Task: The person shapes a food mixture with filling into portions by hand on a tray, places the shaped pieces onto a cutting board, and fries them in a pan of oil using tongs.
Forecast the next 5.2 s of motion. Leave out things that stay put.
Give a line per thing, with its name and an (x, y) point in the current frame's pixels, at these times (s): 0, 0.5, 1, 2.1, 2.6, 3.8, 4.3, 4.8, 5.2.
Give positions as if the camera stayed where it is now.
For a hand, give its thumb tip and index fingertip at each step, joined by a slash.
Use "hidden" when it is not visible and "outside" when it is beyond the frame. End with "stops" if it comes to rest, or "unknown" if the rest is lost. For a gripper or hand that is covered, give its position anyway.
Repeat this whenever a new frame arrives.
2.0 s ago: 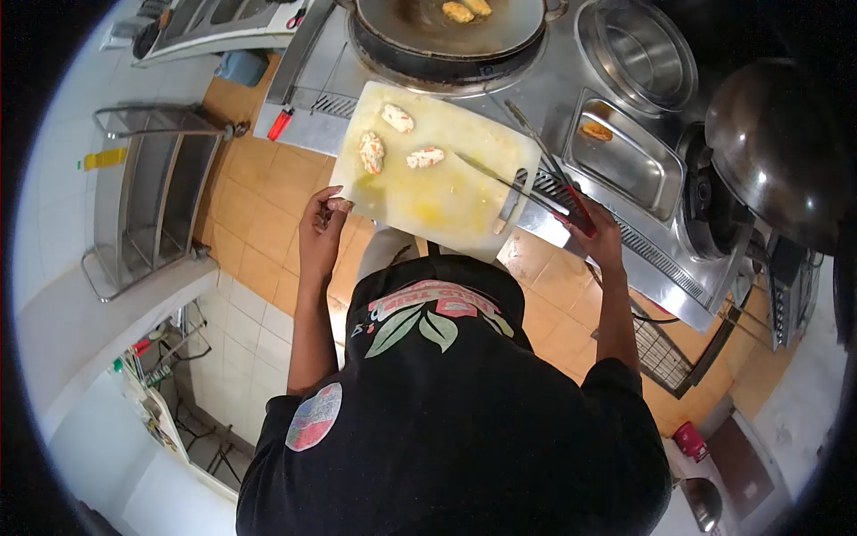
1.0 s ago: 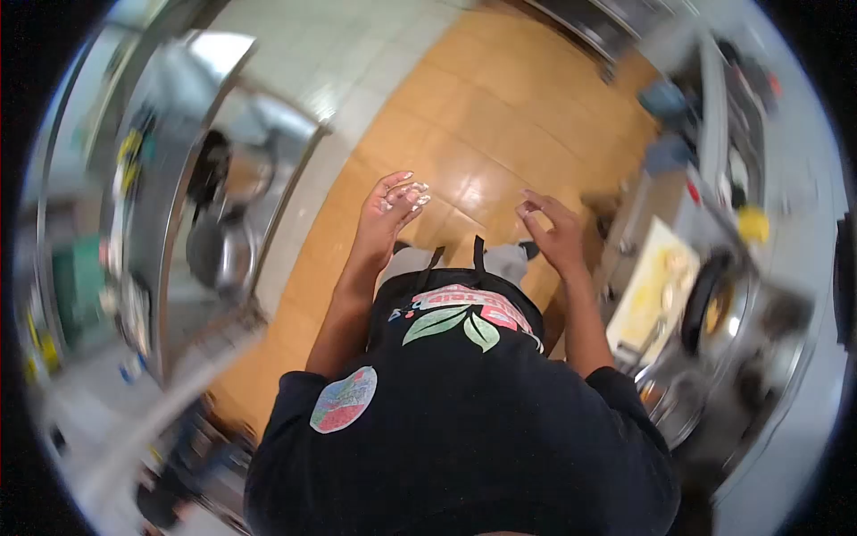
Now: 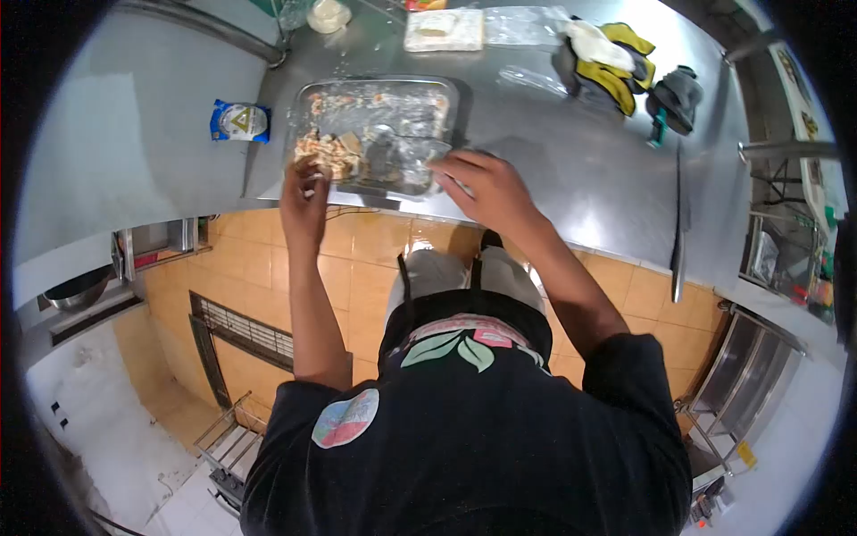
steel tray of food mixture: (374, 135) (374, 135) (374, 135) (374, 135) (374, 135) (348, 125) stops
pale yellow piece of filling: (349, 141) hidden hidden (333, 133) (364, 124) (342, 112) (339, 112) (333, 125) (331, 128)
portion of food mixture: hidden hidden hidden hidden hidden hidden (325, 161) (318, 159) (305, 145)
left hand: (332, 174)/(318, 159) (331, 153)/(330, 150) (324, 146)/(329, 140) (296, 149)/(302, 132) (319, 169)/(334, 134) (316, 164)/(329, 129) (325, 173)/(337, 151) (314, 166)/(324, 156) (300, 148)/(311, 137)
right hand: (445, 179)/(436, 167) (347, 139)/(345, 128) (341, 136)/(339, 132) (350, 143)/(349, 131) (386, 133)/(389, 117) (363, 116)/(366, 104) (358, 118)/(361, 108) (349, 130)/(356, 122) (344, 134)/(352, 127)

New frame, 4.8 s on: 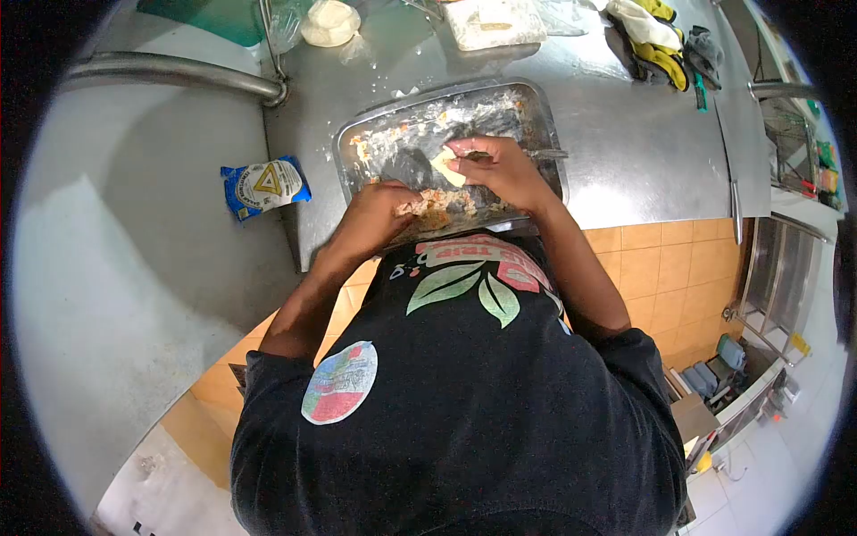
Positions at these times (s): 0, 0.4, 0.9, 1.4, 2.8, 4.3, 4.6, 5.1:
portion of food mixture: (412, 206) (403, 197) (434, 177) (429, 172) (428, 175) (422, 132) (418, 132) (437, 130)
left hand: (411, 217)/(418, 201) (399, 204)/(407, 185) (432, 193)/(439, 157) (435, 194)/(431, 142) (422, 178)/(420, 141) (386, 104)/(396, 75) (380, 104)/(407, 70) (412, 106)/(428, 87)
right hand: (453, 165)/(448, 152) (446, 171)/(443, 158) (454, 160)/(444, 163) (448, 178)/(440, 164) (457, 153)/(437, 159) (440, 79)/(415, 66) (434, 80)/(419, 62) (467, 69)/(460, 43)

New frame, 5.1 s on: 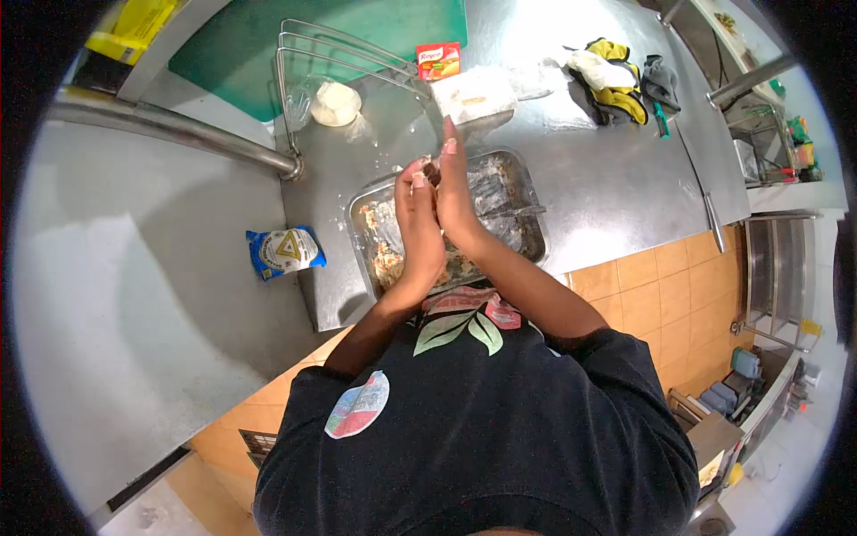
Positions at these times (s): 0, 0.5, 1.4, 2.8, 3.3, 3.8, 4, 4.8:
portion of food mixture: (433, 197) (447, 195) (401, 205) (412, 217) (429, 205) (477, 174) (492, 170) (493, 191)
left hand: (412, 178)/(423, 161) (420, 188)/(405, 142) (363, 175)/(410, 140) (362, 189)/(400, 178) (392, 183)/(414, 169) (456, 197)/(448, 151) (482, 186)/(456, 151) (485, 227)/(484, 191)
right hand: (452, 145)/(445, 121) (461, 154)/(430, 163) (388, 197)/(397, 116) (419, 217)/(408, 196) (444, 209)/(434, 194) (504, 129)/(452, 125) (516, 131)/(462, 124) (509, 157)/(469, 161)

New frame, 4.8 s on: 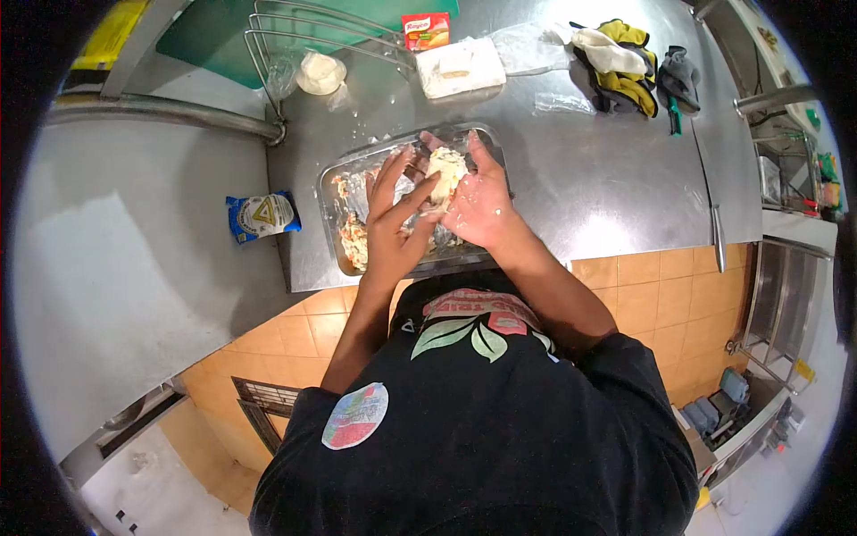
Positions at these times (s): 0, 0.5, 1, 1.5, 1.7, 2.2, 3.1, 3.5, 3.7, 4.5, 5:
portion of food mixture: (446, 174) (434, 185) (437, 186) (446, 187) (434, 186) (428, 181) (405, 178) (421, 168) (407, 176) (382, 185) (394, 167)
left hand: (433, 212)/(432, 175) (436, 208)/(414, 174) (434, 201)/(426, 169) (415, 190)/(404, 162) (398, 175)/(369, 148) (422, 185)/(408, 166) (365, 159)/(358, 127) (380, 159)/(392, 125) (361, 153)/(360, 122) (340, 161)/(353, 134) (347, 181)/(381, 138)
right hand: (473, 138)/(424, 141) (474, 137)/(421, 141) (458, 150)/(417, 148) (468, 146)/(427, 151) (452, 147)/(423, 134) (450, 147)/(434, 124) (423, 149)/(403, 128) (437, 125)/(418, 116) (423, 155)/(406, 128) (406, 178)/(381, 137) (414, 121)/(396, 100)

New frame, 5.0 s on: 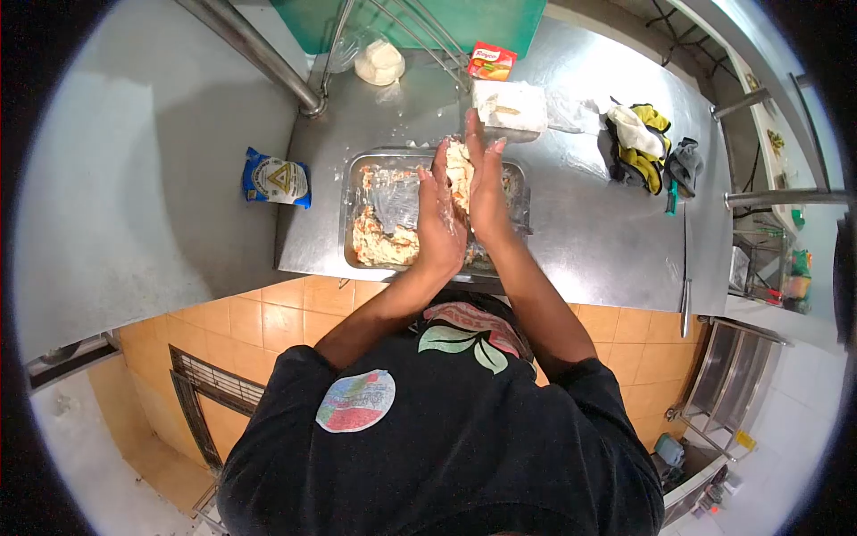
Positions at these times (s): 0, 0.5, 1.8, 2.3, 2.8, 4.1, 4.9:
portion of food mixture: (459, 173) (427, 170) (408, 180) (412, 180) (404, 187) (468, 212) (429, 203)
left hand: (419, 169)/(451, 143) (401, 153)/(429, 129) (376, 154)/(409, 150) (385, 150)/(419, 153) (386, 138)/(402, 174) (453, 197)/(458, 171) (428, 214)/(428, 187)
right hand: (500, 140)/(473, 115) (468, 179)/(448, 130) (444, 155)/(434, 91) (452, 152)/(491, 90) (497, 177)/(487, 137) (490, 188)/(471, 198) (481, 193)/(436, 187)

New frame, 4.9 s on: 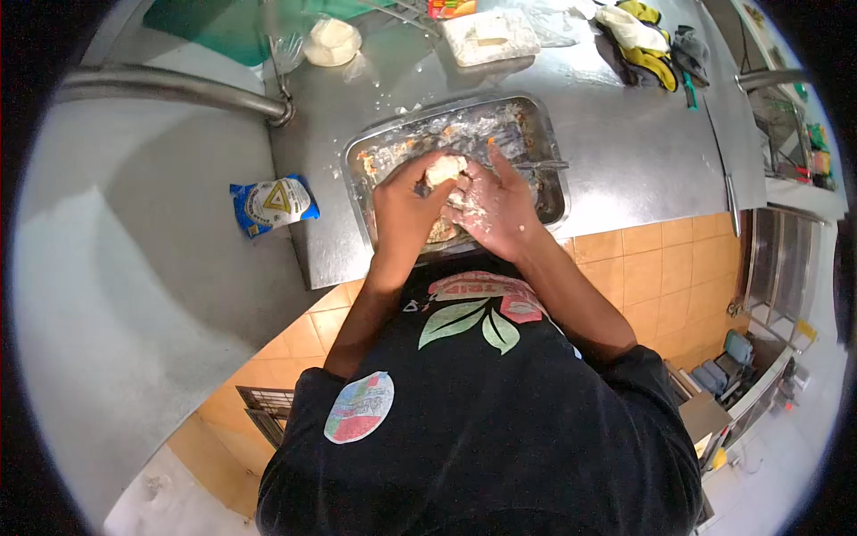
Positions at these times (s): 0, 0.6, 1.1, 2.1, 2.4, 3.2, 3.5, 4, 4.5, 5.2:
portion of food mixture: (446, 170) (476, 179) (402, 186) (376, 187) (397, 188) (411, 172) (414, 168) (406, 168) (421, 151) (432, 123)
left hand: (449, 182)/(438, 153) (464, 174)/(464, 149) (375, 167)/(399, 151) (342, 171)/(379, 153) (365, 168)/(404, 156) (400, 153)/(417, 141) (389, 145)/(418, 137) (359, 154)/(410, 134) (375, 123)/(393, 83) (370, 100)/(398, 60)
right hand: (501, 141)/(449, 151) (481, 147)/(459, 142) (406, 178)/(373, 134) (468, 221)/(456, 214) (448, 197)/(432, 175) (439, 192)/(431, 120) (433, 200)/(421, 136) (437, 202)/(420, 146) (456, 113)/(416, 79) (475, 92)/(443, 67)

